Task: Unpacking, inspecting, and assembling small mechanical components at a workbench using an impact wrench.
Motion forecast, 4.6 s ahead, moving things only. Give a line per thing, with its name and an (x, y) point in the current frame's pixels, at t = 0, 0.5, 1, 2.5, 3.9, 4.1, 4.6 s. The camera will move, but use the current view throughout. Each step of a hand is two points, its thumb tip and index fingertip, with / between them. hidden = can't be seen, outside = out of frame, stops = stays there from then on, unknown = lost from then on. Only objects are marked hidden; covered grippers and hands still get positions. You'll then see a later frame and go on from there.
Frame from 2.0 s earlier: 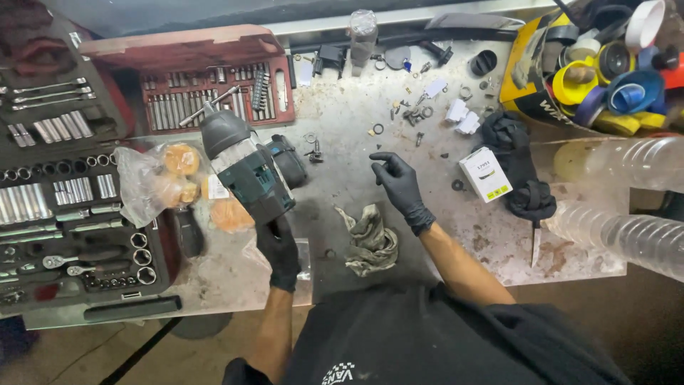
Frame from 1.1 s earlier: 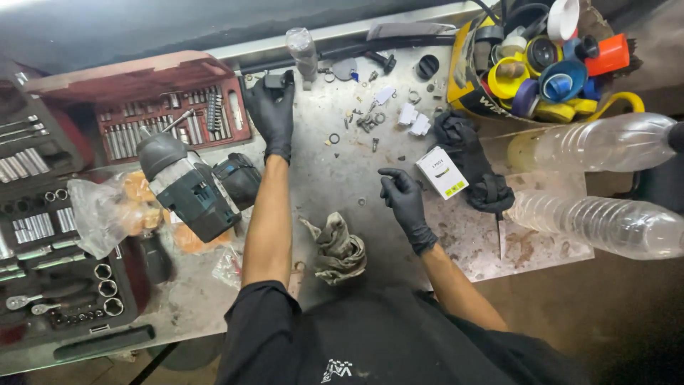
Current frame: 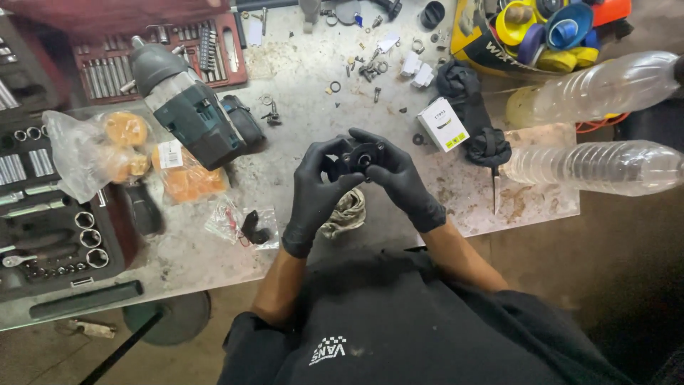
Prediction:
black plastic solenoid valve: (358, 159) (352, 163) (364, 177) (349, 166) (350, 179) (345, 175) (328, 180)
left hand: (370, 176)/(346, 142) (348, 172)/(339, 161) (342, 178)/(344, 170) (343, 183)/(347, 188) (332, 177)/(338, 196) (322, 173)/(330, 189) (319, 178)/(325, 191)
right hand: (365, 161)/(356, 129) (354, 174)/(362, 143) (354, 186)/(351, 155) (369, 156)/(351, 143) (361, 151)/(346, 143) (373, 150)/(347, 145) (367, 153)/(339, 145)

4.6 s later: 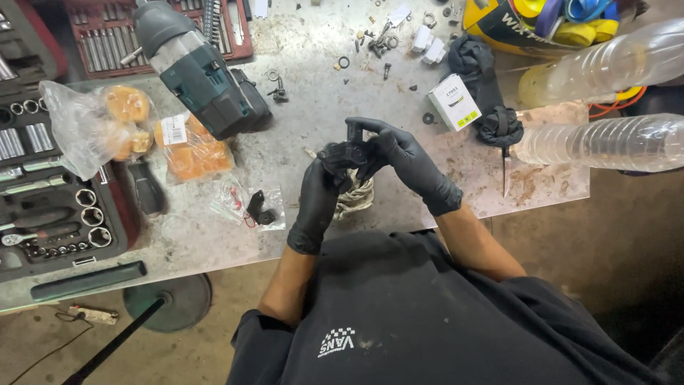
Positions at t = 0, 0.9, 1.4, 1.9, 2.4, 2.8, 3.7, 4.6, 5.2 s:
black plastic solenoid valve: (345, 153) (340, 128) (291, 18) (304, 48) (325, 106) stops
long metal bolt: hidden hidden outside outside outside (301, 3) (363, 42) (391, 78) (377, 105)
left hand: (332, 154)/(338, 167) (323, 139)/(333, 139) (312, 129)/(321, 118) (335, 132)/(340, 122) (301, 86)/(288, 61) (262, 2)/outside (352, 56)/(354, 44) (265, 3)/(264, 13) (381, 129)/(383, 119)
right hand: (385, 126)/(353, 120) (318, 133)/(332, 83) (280, 24)/outside (296, 42)/(289, 17) (321, 121)/(316, 82) (355, 100)/(360, 75) (370, 37)/(350, 35) (392, 73)/(379, 75) (379, 93)/(363, 101)

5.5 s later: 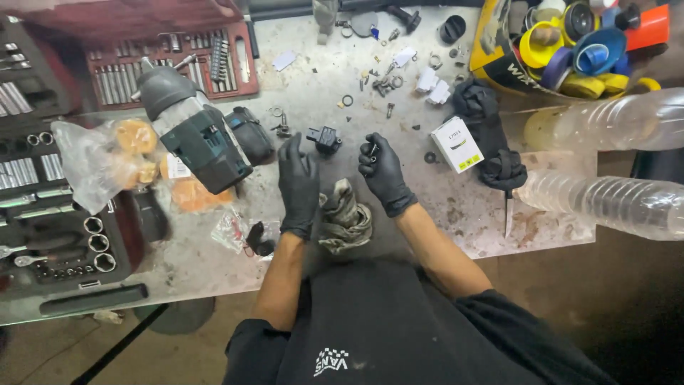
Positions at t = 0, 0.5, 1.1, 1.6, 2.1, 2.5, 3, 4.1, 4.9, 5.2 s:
black rubber hoses: outside outside outside outside outside (419, 5) (447, 70) (408, 161) (421, 175) (398, 185)
part wrapped in clear plastic: (325, 16) (325, 16) (325, 16) (325, 16) (325, 16) (325, 16) (325, 16) (325, 16) (333, 117) (216, 241)
long metal bolt: (372, 151) (356, 111) (293, 97) (303, 93) stops
left hand: (313, 156)/(307, 134) (284, 128)/(282, 111) (300, 123)/(289, 97) (270, 60)/(260, 34) (261, 38)/(258, 17) (263, 42)/(267, 30) (261, 40)/(259, 32) (384, 93)/(370, 80) (348, 125)/(331, 134) (241, 221)/(252, 235)
right hand: (378, 130)/(367, 135) (354, 101)/(355, 105) (296, 97)/(292, 91) (330, 79)/(322, 65) (380, 19)/outside (380, 29)/(375, 20) (400, 93)/(383, 87) (386, 113)/(385, 103) (414, 133)/(411, 123) (387, 139)/(378, 128)

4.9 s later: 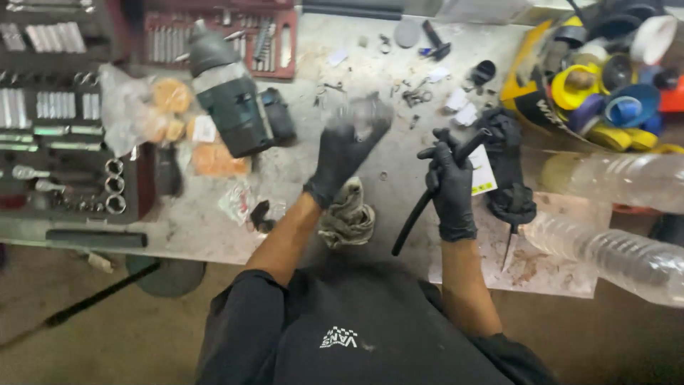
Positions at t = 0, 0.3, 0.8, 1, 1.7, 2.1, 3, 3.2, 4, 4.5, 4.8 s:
black rubber hoses: (433, 187) (398, 198) (354, 231) (383, 211) (437, 192) (452, 184) (525, 243) (562, 256) (644, 269) (616, 247) (571, 240)
part wrapped in clear plastic: (361, 113) (225, 207) (162, 181) stops
round grey lid: (407, 33) (407, 33) (407, 33) (407, 33) (407, 33) (416, 43) (475, 175) (511, 190) (600, 71) (590, 76) (590, 76)
left hand: (373, 125)/(356, 130) (252, 194)/(259, 211) (189, 183)/(178, 190) (238, 189)/(219, 185) (405, 52)/(405, 30) (420, 45)/(409, 42) (472, 176)/(482, 159) (498, 185)/(507, 178) (602, 72)/(588, 72) (546, 88)/(567, 52) (502, 156)/(512, 141)
right hand: (434, 145)/(433, 136) (407, 145)/(401, 134) (357, 181)/(351, 169) (385, 162)/(379, 155) (440, 155)/(439, 145) (451, 148)/(445, 138) (487, 193)/(483, 185) (534, 196)/(524, 200) (581, 197)/(575, 201) (558, 185)/(551, 177) (530, 170)/(524, 176)

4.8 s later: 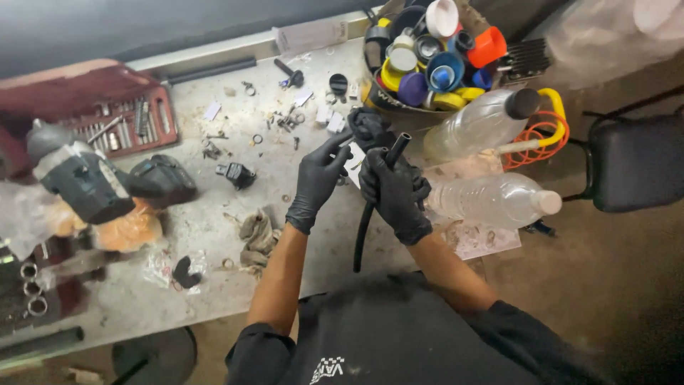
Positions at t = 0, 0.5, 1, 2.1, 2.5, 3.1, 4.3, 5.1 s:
black rubber hoses: (373, 198) (362, 203) (380, 195) (370, 201) (368, 196) (362, 199) (375, 213) (380, 217)
black flanged pipe fitting: (290, 74) (290, 74) (290, 63) (234, 148) (224, 146) stops
small flat white piece: (213, 110) (213, 110) (213, 110) (213, 110) (216, 111) (273, 110) hidden hidden
left hand: (348, 146)/(351, 132) (296, 115)/(285, 104) (301, 85)/(302, 80) (240, 133)/(227, 138) (213, 119)/(208, 108) (274, 115)/(273, 96) (305, 110)/(316, 99) (340, 132)/(331, 119)
right hand: (369, 151)/(365, 157) (356, 156)/(351, 166) (377, 152)/(369, 154) (363, 158)/(355, 159) (362, 157)/(353, 158) (351, 160)/(345, 162) (364, 172)/(356, 175) (373, 177)/(365, 178)

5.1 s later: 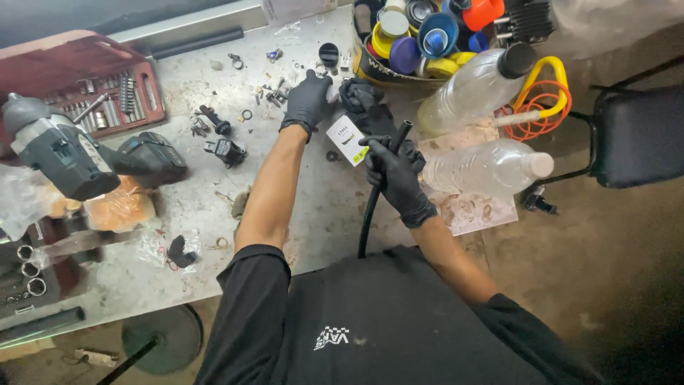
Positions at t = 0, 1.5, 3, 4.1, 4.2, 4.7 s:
black rubber hoses: (377, 185) (388, 255) (411, 301) (378, 220) (376, 209) (372, 203)
bunch of white plastic pieces: (328, 93) (347, 348) (416, 251) hidden hidden hidden
red drawer: hidden (328, 262) (389, 284) hidden hidden hidden
small white and yellow box: (348, 140) hidden hidden (364, 140) (367, 157) (344, 168)
left hand: (337, 103)/(327, 90) (353, 349)/(344, 331) (386, 311)/(394, 305) (368, 170)/(351, 122) (366, 180)/(353, 125) (310, 148)/(316, 142)
right hand: (370, 144)/(362, 145) (393, 232)/(396, 230) (408, 279)/(407, 274) (370, 186)/(376, 172) (371, 169)/(373, 169) (356, 174)/(361, 160)

